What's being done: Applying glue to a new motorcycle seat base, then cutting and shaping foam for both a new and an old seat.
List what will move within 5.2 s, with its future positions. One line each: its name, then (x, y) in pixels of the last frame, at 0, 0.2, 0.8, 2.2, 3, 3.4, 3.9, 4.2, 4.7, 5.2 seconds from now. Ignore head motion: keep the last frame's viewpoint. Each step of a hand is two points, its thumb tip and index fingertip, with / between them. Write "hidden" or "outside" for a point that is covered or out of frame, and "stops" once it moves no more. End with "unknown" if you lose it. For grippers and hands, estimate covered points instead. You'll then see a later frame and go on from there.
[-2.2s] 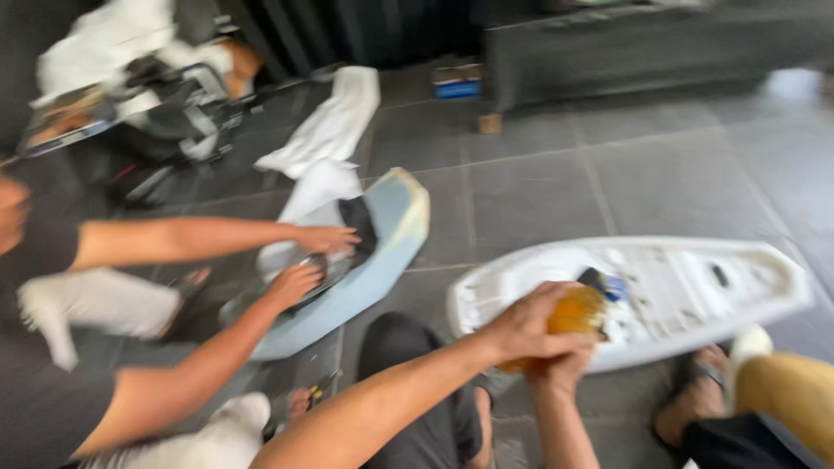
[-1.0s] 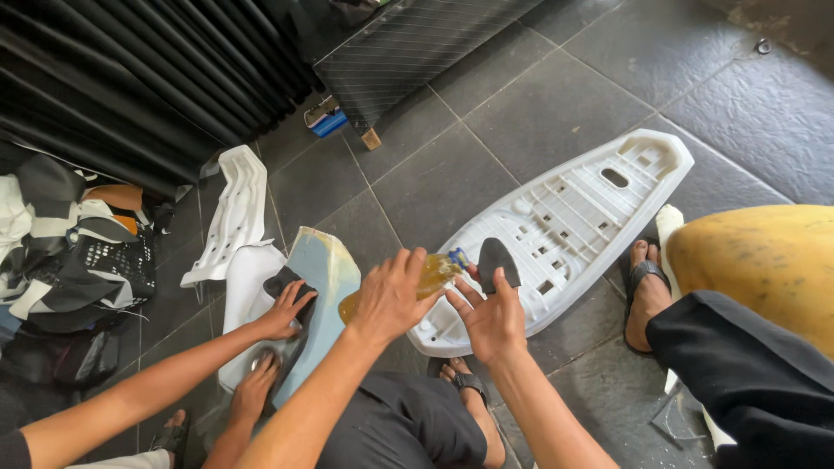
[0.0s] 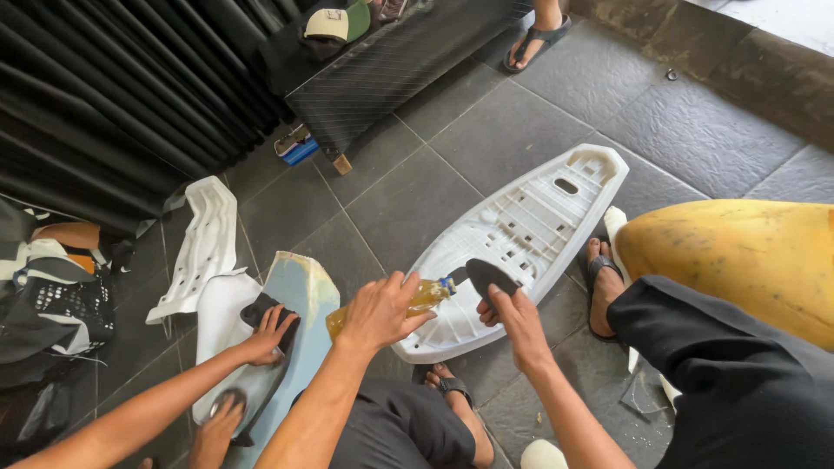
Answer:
plastic bottle of yellow glue with blue cap: (388, 306) (388, 308) (375, 290) (373, 360) (382, 355) (386, 359) (394, 337) (406, 326) (432, 350) (423, 356)
flat black glue spreader: (491, 280) (478, 290) (463, 287) (443, 285) (474, 249) (478, 302) (465, 260) (508, 249) (508, 282) (501, 274)
left hand: (432, 325)/(416, 287) (433, 326)/(412, 293) (416, 307)/(400, 278) (395, 347)/(385, 341) (405, 347)/(398, 336) (410, 350)/(401, 337) (415, 327)/(408, 323) (429, 321)/(419, 310) (454, 345)/(450, 336) (450, 354)/(440, 343)
right hand: (494, 293)/(481, 314) (479, 303)/(467, 325) (464, 297)/(459, 308) (453, 298)/(446, 290) (471, 257)/(479, 267) (478, 309)/(479, 306) (467, 267)/(481, 277) (521, 250)/(516, 255) (511, 284)/(511, 290) (480, 320)/(485, 330)

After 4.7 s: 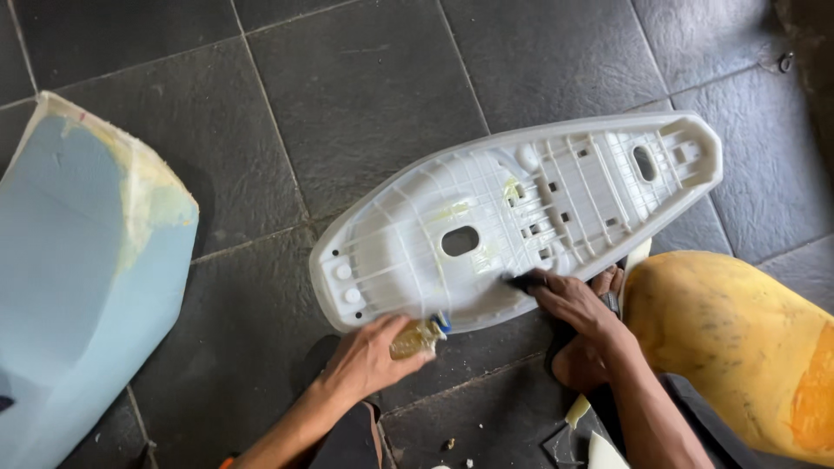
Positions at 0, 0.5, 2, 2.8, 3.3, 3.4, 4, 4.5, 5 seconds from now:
plastic bottle of yellow glue with blue cap: (388, 348) (377, 363) (410, 331) (415, 327) (406, 329) (411, 328) (438, 309) (425, 300) (421, 289)
flat black glue spreader: (526, 281) (548, 296) (554, 236) (559, 195) (583, 265) (618, 235) (613, 235) (645, 157) (633, 223)
left hand: (430, 364)/(419, 329) (426, 387)/(406, 344) (456, 350)/(434, 320) (462, 342)/(437, 310) (457, 345)/(429, 309) (461, 343)/(435, 312) (485, 321)/(455, 297) (471, 310)/(440, 273) (464, 298)/(438, 268)
right hand: (532, 292)/(521, 290) (485, 346)/(485, 363) (569, 215)/(549, 244) (564, 209)/(559, 206) (602, 273)/(589, 276) (620, 252)/(625, 247) (608, 246)/(610, 247) (628, 181)/(628, 185) (629, 239)/(634, 244)

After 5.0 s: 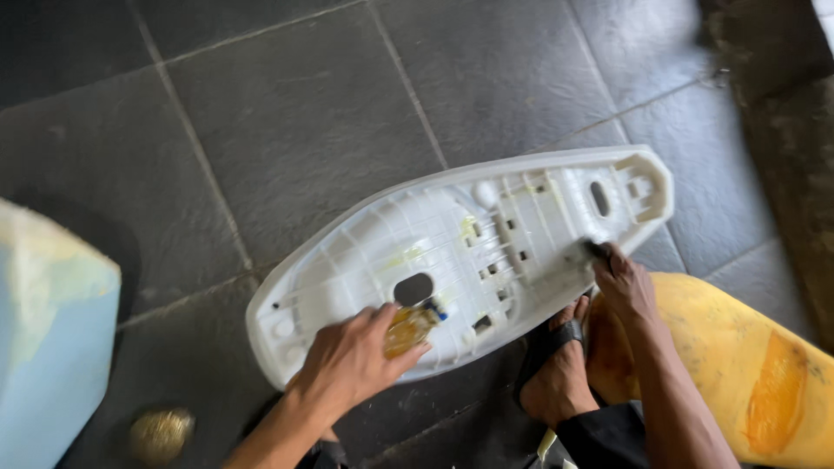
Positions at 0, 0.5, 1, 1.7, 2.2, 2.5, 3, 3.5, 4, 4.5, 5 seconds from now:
plastic bottle of yellow glue with blue cap: (380, 345) (386, 349) (392, 344) (385, 357) (366, 358) (343, 377) (303, 409) (183, 468) (183, 446) (137, 466) (141, 463)
flat black glue spreader: (598, 251) (672, 199) (623, 215) (636, 198) (616, 195) (612, 231) (527, 285) (310, 297) (288, 306) (279, 250) (259, 332)
left hand: (427, 355)/(398, 318) (432, 355)/(403, 309) (438, 356)/(412, 309) (433, 363)/(407, 317) (418, 372)/(393, 322) (399, 384)/(372, 333) (360, 417)/(338, 375) (238, 455)/(213, 427) (241, 435)/(219, 404) (192, 453)/(168, 421) (193, 456)/(163, 431)
right hand: (595, 269)/(600, 272) (658, 216)/(660, 221) (619, 229)/(606, 222) (636, 206)/(633, 209) (615, 209)/(604, 206) (613, 241)/(610, 237) (500, 324)/(500, 310) (318, 311)/(323, 290) (283, 343)/(297, 326) (282, 275)/(282, 261) (280, 348)/(278, 338)

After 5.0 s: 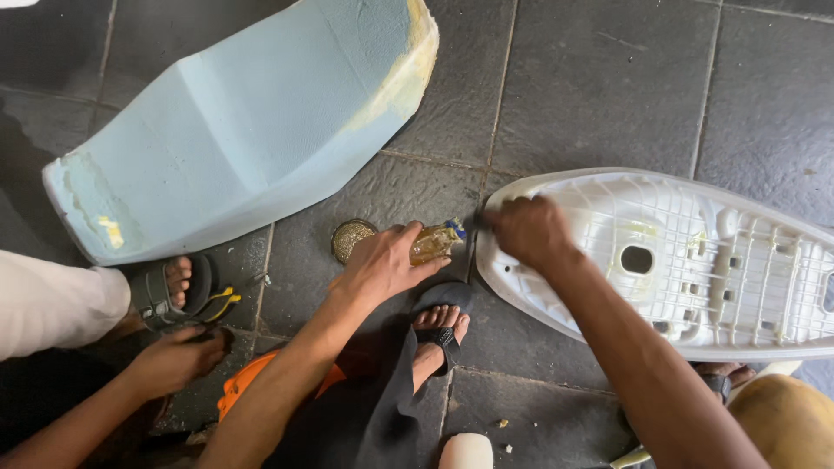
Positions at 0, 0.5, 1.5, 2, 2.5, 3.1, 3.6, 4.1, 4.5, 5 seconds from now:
plastic bottle of yellow glue with blue cap: (401, 255) (397, 255) (385, 283) (394, 279) (408, 301) (396, 282) (395, 279) (412, 298) (409, 302) (423, 309)
flat black glue spreader: (485, 220) (524, 193) (495, 256) (509, 295) (510, 310) (542, 240) (479, 227) (518, 283) (513, 306) (594, 353)
left hand: (443, 272)/(419, 244) (446, 270)/(426, 242) (430, 299)/(413, 264) (440, 300)/(419, 257) (456, 325)/(439, 285) (443, 308)/(424, 270) (439, 303)/(419, 268) (450, 323)/(436, 282) (452, 331)/(439, 288) (460, 340)/(447, 299)
right hand: (496, 242)/(493, 234) (529, 229)/(523, 222) (513, 285)/(503, 274) (518, 318)/(505, 305) (507, 320)/(505, 347) (537, 266)/(530, 257) (494, 245)/(483, 242) (517, 313)/(516, 304) (523, 336)/(507, 307) (576, 366)/(563, 373)

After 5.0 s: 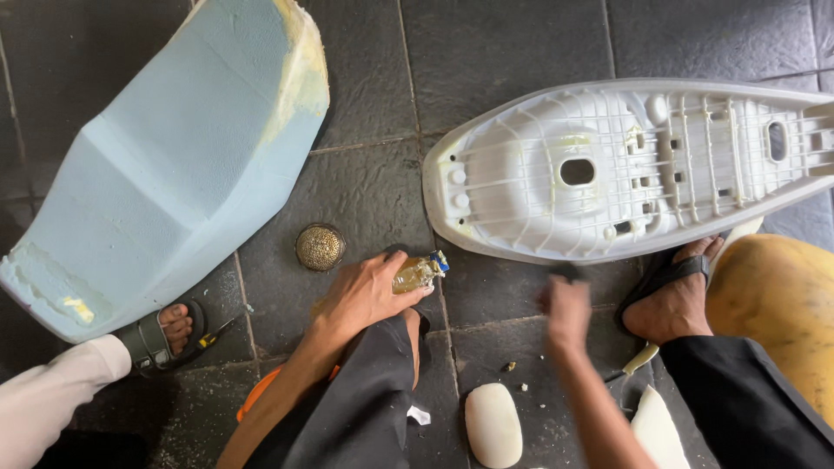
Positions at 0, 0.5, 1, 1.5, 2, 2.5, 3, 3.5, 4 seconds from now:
plastic bottle of yellow glue with blue cap: (386, 285) (386, 287) (396, 279) (391, 266) (386, 207) (367, 199) (365, 197) (395, 186) (410, 182)
flat black glue spreader: (568, 274) (506, 273) (500, 260) (509, 223) (531, 121) (453, 151) (552, 88) (502, 169) (606, 77)
left hand: (428, 302)/(408, 269) (428, 306)/(407, 281) (436, 300)/(415, 272) (442, 279)/(418, 255) (429, 222)/(407, 199) (410, 202)/(386, 186) (414, 203)/(392, 180) (444, 199)/(423, 169) (455, 189)/(430, 156)
right hand: (555, 291)/(547, 302) (510, 296)/(507, 302) (507, 281)/(505, 285) (524, 236)/(514, 239) (547, 151)/(546, 156) (488, 131)/(486, 137) (563, 97)/(549, 91) (527, 165)/(516, 164) (610, 90)/(591, 96)

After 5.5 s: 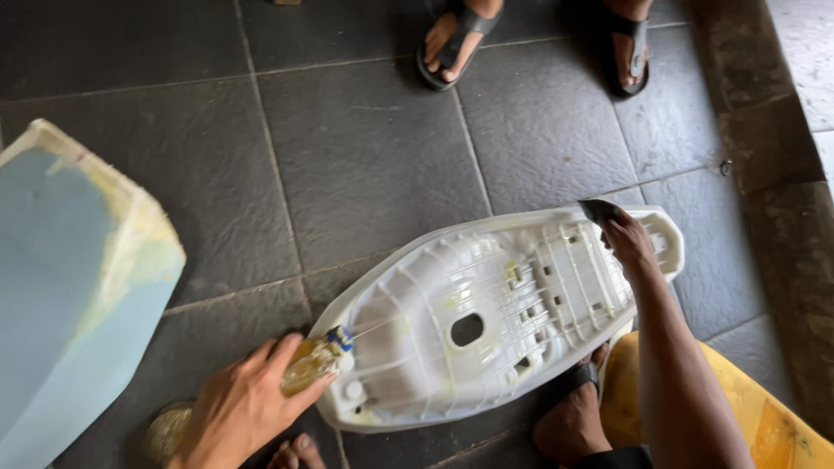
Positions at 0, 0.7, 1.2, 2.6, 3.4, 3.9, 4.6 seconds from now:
plastic bottle of yellow glue with blue cap: (278, 384) (287, 367) (318, 374) outside (495, 368) (490, 384) (515, 380)
flat black glue spreader: (601, 211) (420, 255) (552, 274) outside (535, 408) (621, 400) (599, 386)
left hand: (327, 388)/(305, 346) (335, 371)/(313, 333) (373, 386)/(348, 337) outside (527, 427)/(508, 373) (524, 429)/(501, 387) (548, 425)/(525, 386)
right hand: (603, 228)/(597, 231) (439, 263)/(422, 263) (538, 295)/(536, 283) outside (533, 425)/(522, 436) (607, 424)/(593, 418) (598, 415)/(582, 415)

